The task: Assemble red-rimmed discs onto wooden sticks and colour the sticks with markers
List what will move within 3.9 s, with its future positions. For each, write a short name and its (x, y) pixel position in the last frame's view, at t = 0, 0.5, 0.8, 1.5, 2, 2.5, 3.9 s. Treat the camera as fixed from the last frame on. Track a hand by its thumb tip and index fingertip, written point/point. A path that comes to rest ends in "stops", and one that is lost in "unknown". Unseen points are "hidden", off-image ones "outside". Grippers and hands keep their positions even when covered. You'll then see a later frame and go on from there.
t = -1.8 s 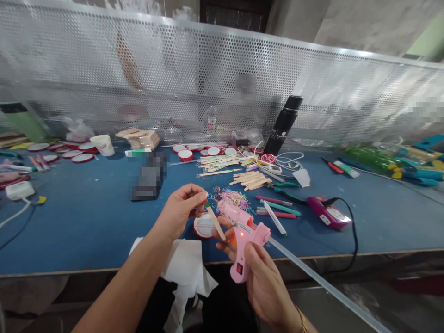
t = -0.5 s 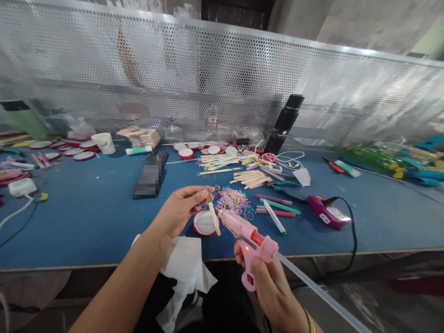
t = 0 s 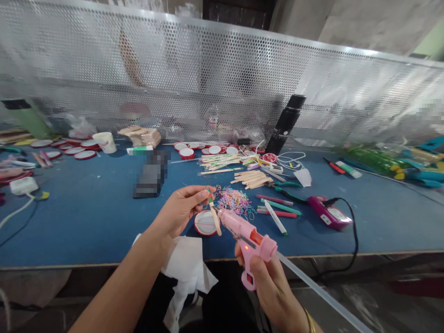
pink hot glue gun: (250, 240) (250, 243) (251, 246) (253, 252) (254, 256) hidden (255, 246)
wooden stick with green and red striped tip: (215, 216) (214, 214) (214, 212) (213, 210) (212, 209) (212, 208) (213, 212)
right hand: (251, 252)/(231, 249) (252, 256)/(234, 252) (251, 259)/(238, 258) (252, 268)/(238, 254) (255, 270)/(241, 256) unknown

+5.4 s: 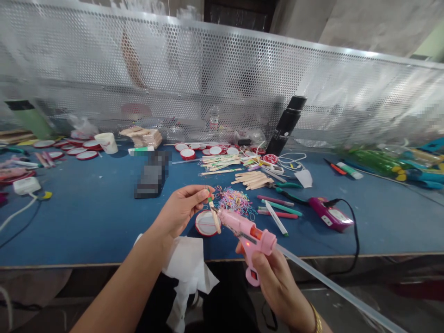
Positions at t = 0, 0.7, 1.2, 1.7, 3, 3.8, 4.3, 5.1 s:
pink hot glue gun: (250, 237) (250, 237) (252, 242) (264, 251) (295, 214) (299, 217) stops
wooden stick with green and red striped tip: (215, 215) (215, 215) (215, 214) (214, 210) (221, 217) (224, 218) (256, 195) (249, 194)
red-rimmed white disc: (207, 223) (207, 223) (207, 223) (207, 223) (207, 223) (207, 223) (214, 216) (216, 196)
left hand: (212, 191)/(210, 190) (212, 191)/(211, 190) (211, 190)/(210, 189) (207, 186)/(207, 185) (212, 190)/(207, 194) (218, 192)/(214, 194) (219, 229)/(214, 208) (214, 194)/(206, 178)
right hand: (252, 250)/(235, 250) (251, 250)/(237, 252) (251, 257)/(239, 256) (267, 267)/(253, 255) (304, 216)/(302, 204) (213, 198)/(222, 205) (258, 181)/(259, 186) (253, 180)/(252, 181)

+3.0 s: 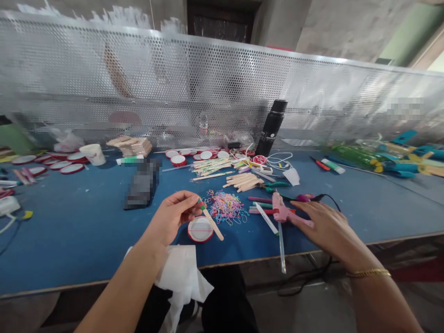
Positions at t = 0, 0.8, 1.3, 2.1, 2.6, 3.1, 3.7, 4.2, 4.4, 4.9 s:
wooden stick with green and red striped tip: (212, 223) (215, 224) (245, 198) (237, 198) (220, 192) (212, 193) (210, 194) stops
red-rimmed white disc: (201, 229) (201, 229) (206, 223) (207, 202) (208, 209) stops
left hand: (202, 197)/(197, 201) (207, 199)/(204, 201) (212, 236)/(206, 215) (204, 200)/(196, 185) (205, 206)/(202, 197) (204, 206)/(204, 200) (204, 205)/(202, 199) (204, 203)/(201, 201) stops
right hand: (293, 215)/(291, 203) (203, 205)/(213, 211) (245, 185)/(247, 190) (241, 184)/(240, 185) (220, 182)/(221, 186) (213, 184)/(212, 189) (212, 186)/(211, 190) stops

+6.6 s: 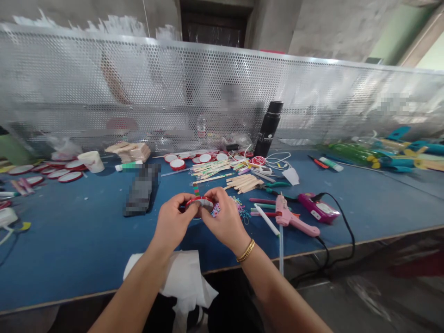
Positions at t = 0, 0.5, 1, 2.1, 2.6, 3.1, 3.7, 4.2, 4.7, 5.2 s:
wooden stick with green and red striped tip: (198, 193) (188, 188) (191, 188) (202, 195) stops
red-rimmed white disc: (200, 204) (197, 207) (199, 207) (206, 214) stops
left hand: (200, 202)/(199, 202) (197, 197)/(192, 199) (199, 197)/(194, 199) (209, 205)/(203, 205) stops
right hand: (203, 208)/(205, 200) (232, 192)/(231, 187) (229, 200)/(234, 198) (233, 200)/(233, 209) (230, 203)/(231, 199) (231, 207)/(233, 204) (235, 203)/(232, 208) (233, 218)/(233, 196) (234, 209)/(239, 198) (230, 211)/(232, 202)

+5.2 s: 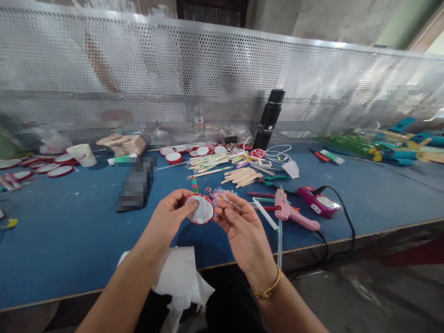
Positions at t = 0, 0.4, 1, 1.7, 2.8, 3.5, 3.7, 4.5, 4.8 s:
right hand: (226, 207)/(228, 197) (229, 205)/(229, 205) (249, 214)/(245, 190) (235, 209)/(234, 205) (246, 277)/(256, 323) (206, 213)/(214, 194) (204, 212)/(212, 193) (205, 215)/(209, 196) (204, 217)/(206, 197)

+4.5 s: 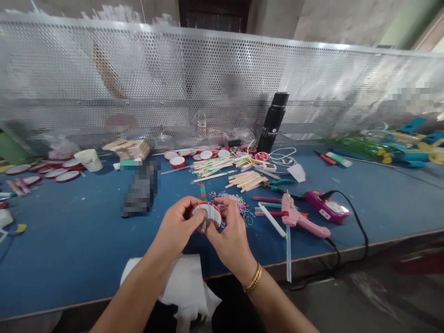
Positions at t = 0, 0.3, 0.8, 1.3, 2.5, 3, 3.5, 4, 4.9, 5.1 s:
wooden stick with green and red striped tip: (204, 196) (202, 197) (201, 199) (202, 198) (181, 201) (180, 203) (180, 205) (195, 191) (192, 193) (195, 197)
red-rimmed white disc: (207, 217) (205, 218) (204, 220) (206, 221) (179, 212) (177, 214) (177, 217) (199, 209) (193, 212) (194, 216)
left hand: (208, 212)/(206, 211) (203, 204)/(203, 205) (206, 212)/(203, 210) (207, 213)/(203, 211) (182, 206)/(180, 195) (182, 203)/(178, 197) (182, 206)/(179, 198) (196, 199)/(201, 198) (186, 203)/(191, 198) (187, 207)/(194, 203)
right hand: (211, 221)/(215, 202) (210, 223)/(212, 202) (207, 221)/(211, 204) (208, 224)/(211, 207) (230, 213)/(228, 201) (229, 213)/(227, 212) (231, 215)/(232, 207) (232, 210)/(229, 213) (244, 218)/(241, 217) (242, 218)/(238, 220)

